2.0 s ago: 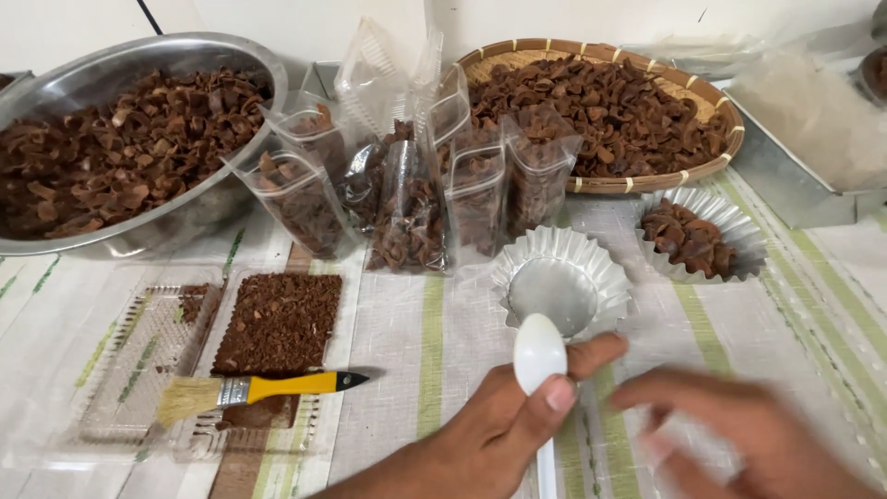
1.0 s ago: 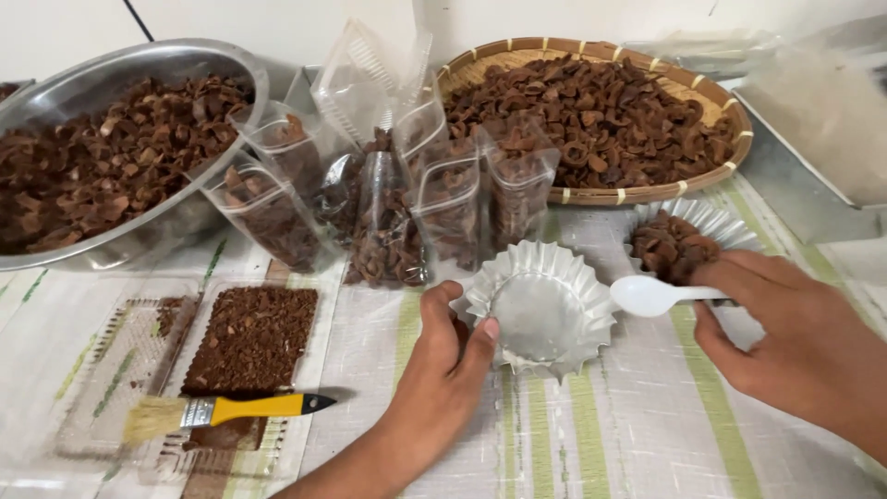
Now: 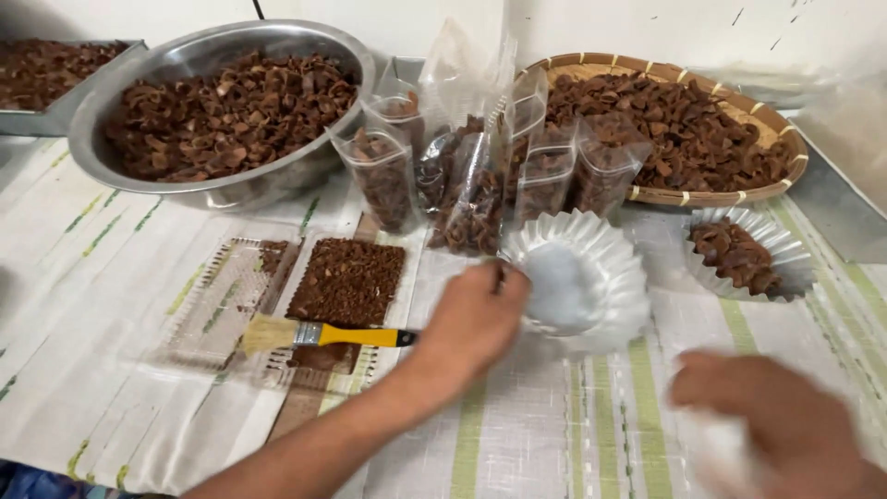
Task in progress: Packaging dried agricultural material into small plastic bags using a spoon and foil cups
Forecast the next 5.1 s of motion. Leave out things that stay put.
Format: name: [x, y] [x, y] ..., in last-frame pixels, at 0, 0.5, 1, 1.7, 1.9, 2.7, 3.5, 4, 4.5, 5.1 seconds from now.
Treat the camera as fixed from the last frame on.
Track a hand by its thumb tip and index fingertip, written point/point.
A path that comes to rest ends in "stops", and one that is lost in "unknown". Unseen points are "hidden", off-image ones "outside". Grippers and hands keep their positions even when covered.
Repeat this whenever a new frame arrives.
white plastic spoon: [725, 455] [372, 335] [324, 342] [343, 319] [359, 266] [335, 337] [354, 315] [356, 319] [354, 310] [337, 366]
empty fluted foil cup: [572, 281] [335, 251] [282, 244] [244, 225] [278, 237] [331, 246] [326, 242] [305, 241] stops
yellow-handled brush: [330, 334] [330, 334] [300, 331] [306, 293] [344, 225] [330, 265] [333, 267] [349, 259] [346, 279] [344, 295]
left hand: [519, 280]/[531, 307] [277, 220]/[307, 230] [220, 206]/[235, 212] [136, 189]/[192, 236] [176, 201]/[253, 250] [259, 205]/[296, 220] [250, 224]/[291, 204] [246, 272]/[252, 228] [260, 306]/[246, 242] [271, 319]/[245, 261]
right hand: [720, 399]/[696, 392] [394, 377]/[394, 341] [363, 358]/[369, 353] [390, 334]/[359, 310] [411, 271]/[373, 237] [374, 297]/[356, 280] [409, 295]/[356, 279] [421, 280]/[366, 268] [415, 301]/[360, 283] [389, 311]/[359, 314]

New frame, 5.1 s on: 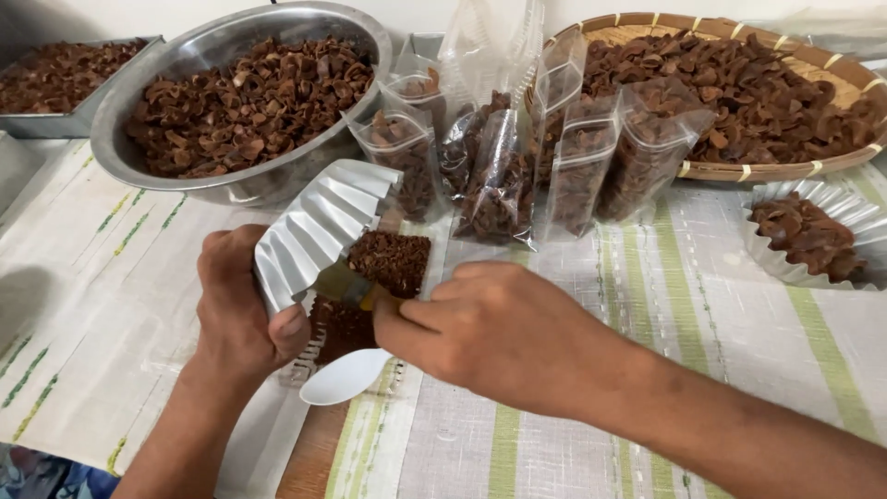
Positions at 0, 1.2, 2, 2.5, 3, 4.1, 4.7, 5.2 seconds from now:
white plastic spoon: [363, 369] [371, 353] [357, 354] [375, 341] [369, 375] [364, 373] [338, 344] [761, 278]
empty fluted foil cup: [323, 231] [297, 244] [300, 243] [308, 243] [332, 240] [308, 252] [301, 251] [422, 279]
yellow-handled brush: [367, 294] [395, 289] [330, 333] [364, 279] [376, 311] [374, 307] [376, 349] [663, 293]
left hand: [292, 320]/[264, 258] [286, 289]/[249, 242] [201, 299]/[224, 243] [251, 299]/[241, 252] [311, 293]/[275, 247] [298, 257]/[268, 247] [244, 301]/[230, 257] [312, 234]/[377, 201]
right hand: [417, 308]/[385, 312] [433, 296]/[413, 317] [411, 331]/[347, 313] [449, 295]/[380, 302] [457, 324]/[400, 328] [484, 335]/[400, 307] [397, 377]/[359, 351] [727, 372]/[678, 387]

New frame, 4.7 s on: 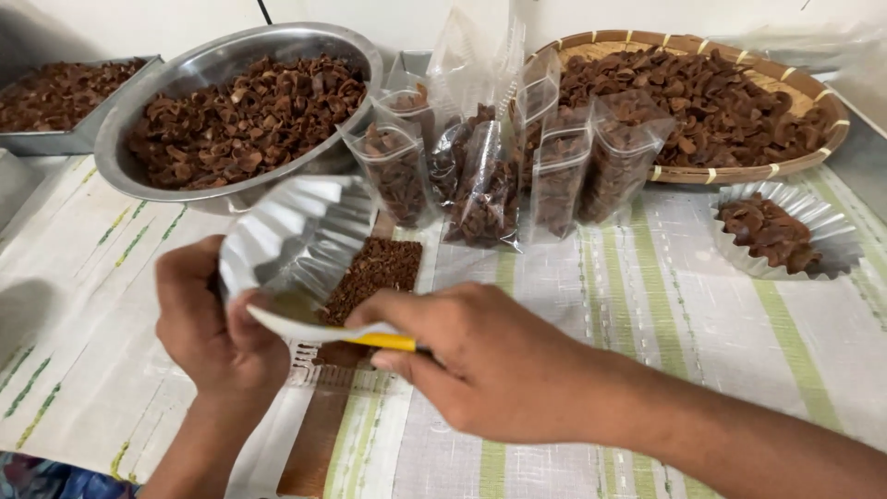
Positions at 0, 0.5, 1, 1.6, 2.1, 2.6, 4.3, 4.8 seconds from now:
white plastic spoon: [333, 333] [708, 265] [811, 257] [787, 267] [848, 247] outside outside hidden
empty fluted foil cup: [298, 249] [408, 272] [673, 282] [689, 274] [705, 260] [766, 237] [758, 218] [758, 218]
fluted foil cup of dried brown pieces: [783, 231] [783, 231] [783, 231] [803, 225] outside [767, 359] [680, 332] [678, 334]
yellow-handled brush: [367, 337] [623, 282] [771, 284] [758, 283] [808, 262] [725, 475] outside hidden
left hand: [247, 295]/[231, 258] [308, 233]/[367, 205] [619, 230]/[596, 243] [633, 262]/[611, 256] [644, 249]/[621, 252] [719, 232]/[671, 240] [624, 277]/[631, 299] [626, 276]/[633, 300]
right hand: [386, 361]/[351, 339] [681, 348]/[643, 367] [799, 293]/[789, 236] [827, 294]/[833, 292] outside/[870, 271] [846, 484]/[806, 468] outside unknown

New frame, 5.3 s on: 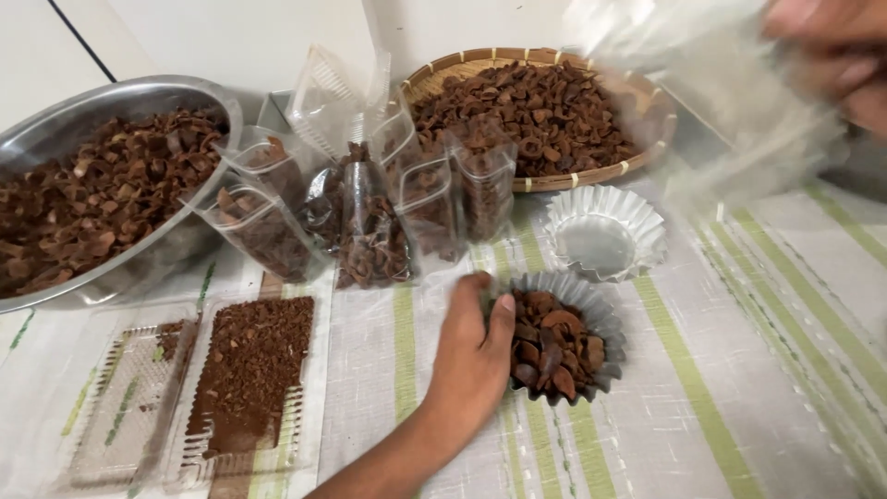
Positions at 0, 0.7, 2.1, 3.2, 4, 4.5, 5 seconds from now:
white plastic spoon: hidden [565, 240] [532, 241] [561, 270] [541, 322] [547, 339] [542, 360]
yellow-handled brush: hidden [550, 261] [490, 277] [618, 214] stops
small clear zip bag: [721, 97] [568, 355] [526, 366] [486, 325] [516, 339] [516, 341] [536, 353]
left hand: [506, 297]/[498, 290] [574, 450]/[621, 396] [569, 451]/[555, 328] [541, 375]/[460, 286] [561, 384]/[491, 296] [562, 389]/[495, 296] [585, 397]/[522, 320]
right hand: [803, 22]/[804, 30] [548, 309]/[574, 326] [527, 284]/[521, 300] [597, 290]/[586, 285] [573, 328]/[547, 314] [578, 336]/[547, 327] [555, 351]/[529, 350]

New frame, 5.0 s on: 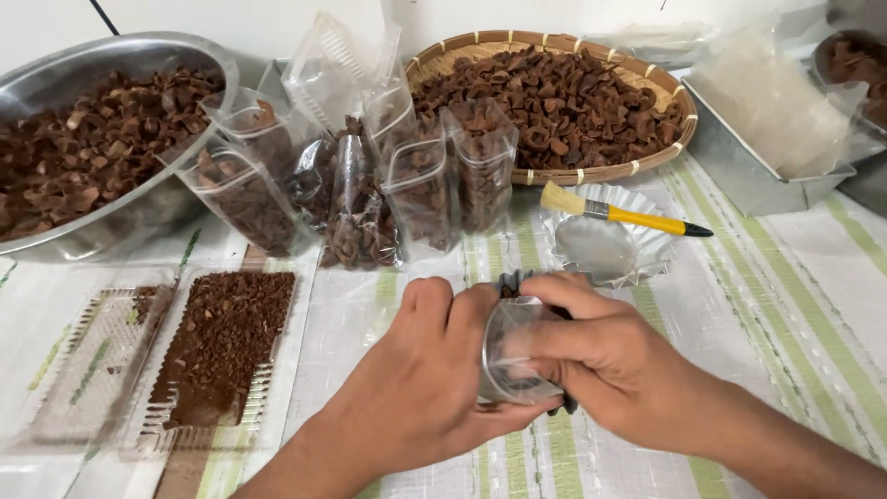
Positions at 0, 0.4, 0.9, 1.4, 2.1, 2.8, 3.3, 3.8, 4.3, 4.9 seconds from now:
white plastic spoon: [516, 360] [633, 236] [580, 271] [609, 271] [583, 275] [587, 267] [594, 260] [595, 265] [536, 355] [593, 274]
small clear zip bag: [510, 352] [481, 296] [456, 323] [434, 301] [440, 306] [447, 312] [447, 313] [453, 322] [463, 344] [443, 310]
left hand: [555, 404]/[498, 316] [519, 333]/[447, 276] [492, 382]/[438, 282] [472, 345]/[409, 262] [483, 353]/[419, 272] [487, 359]/[427, 274] [487, 362]/[427, 274] [490, 372]/[437, 281] [495, 401]/[456, 300] [480, 356]/[420, 269]
right hand: [531, 352]/[502, 349] [698, 209]/[675, 221] [607, 270]/[586, 253] [658, 265]/[621, 259] [616, 258]/[589, 259] [619, 244]/[594, 251] [635, 228]/[608, 241] [646, 224]/[615, 240] [588, 358]/[540, 340] [635, 275]/[597, 267]

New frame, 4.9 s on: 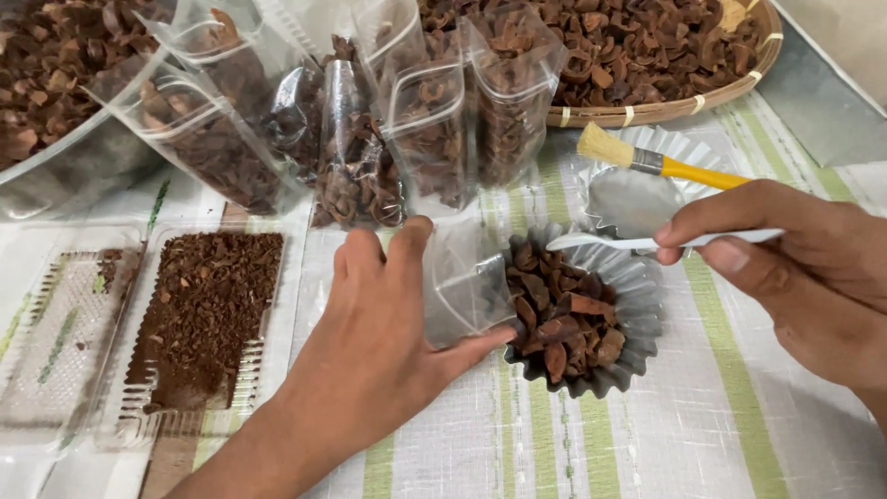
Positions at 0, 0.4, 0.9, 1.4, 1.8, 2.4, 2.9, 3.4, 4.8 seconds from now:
white plastic spoon: [654, 243] [628, 237] [641, 240] [627, 244] [624, 244] [631, 244] [667, 248] [628, 257] [627, 245]
small clear zip bag: [463, 284] [462, 277] [467, 283] [475, 297] [474, 298] [481, 311] [481, 318] [472, 294] [465, 293]
left hand: [508, 339]/[434, 233] [510, 341]/[438, 238] [510, 342]/[438, 239] [522, 369]/[449, 247] [518, 366]/[448, 249] [526, 376]/[459, 258] [526, 385]/[458, 259] [519, 371]/[445, 243] [513, 362]/[435, 239]
right hand: [715, 245]/[660, 233] [680, 219]/[641, 217] [688, 200]/[659, 214] [673, 204]/[650, 219] [688, 190]/[661, 209] [698, 183]/[668, 209] [755, 250]/[684, 242] [685, 256]/[643, 256] [688, 194]/[659, 212]

